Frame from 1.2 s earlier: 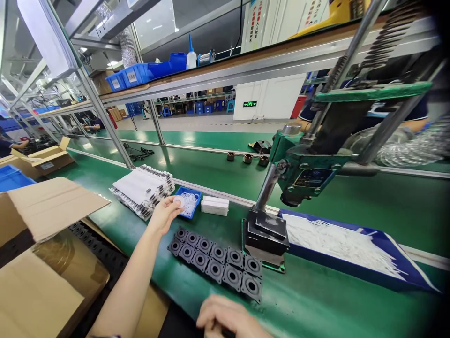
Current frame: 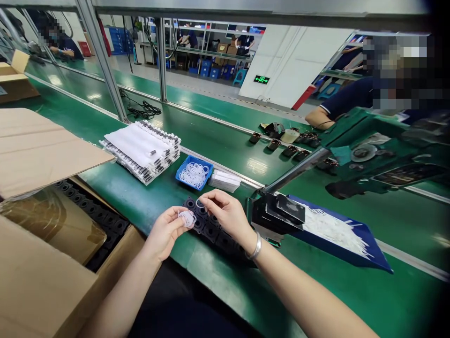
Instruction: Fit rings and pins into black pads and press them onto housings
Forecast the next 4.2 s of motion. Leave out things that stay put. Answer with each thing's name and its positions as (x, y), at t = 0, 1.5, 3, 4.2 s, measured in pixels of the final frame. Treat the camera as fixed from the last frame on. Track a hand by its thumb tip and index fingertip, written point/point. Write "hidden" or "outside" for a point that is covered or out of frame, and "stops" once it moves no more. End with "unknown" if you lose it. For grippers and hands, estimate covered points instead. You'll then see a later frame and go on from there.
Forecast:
bunch of white rings: (187, 219) (186, 209) hidden (215, 224)
white ring: (200, 202) (191, 202) stops
left hand: (190, 216)/(187, 212) (187, 209)/(192, 205) (196, 220)/(209, 218) (225, 224)/(218, 213)
right hand: (201, 199)/(199, 204) (210, 205)/(203, 197) (211, 205)/(208, 204) (221, 214)/(223, 220)

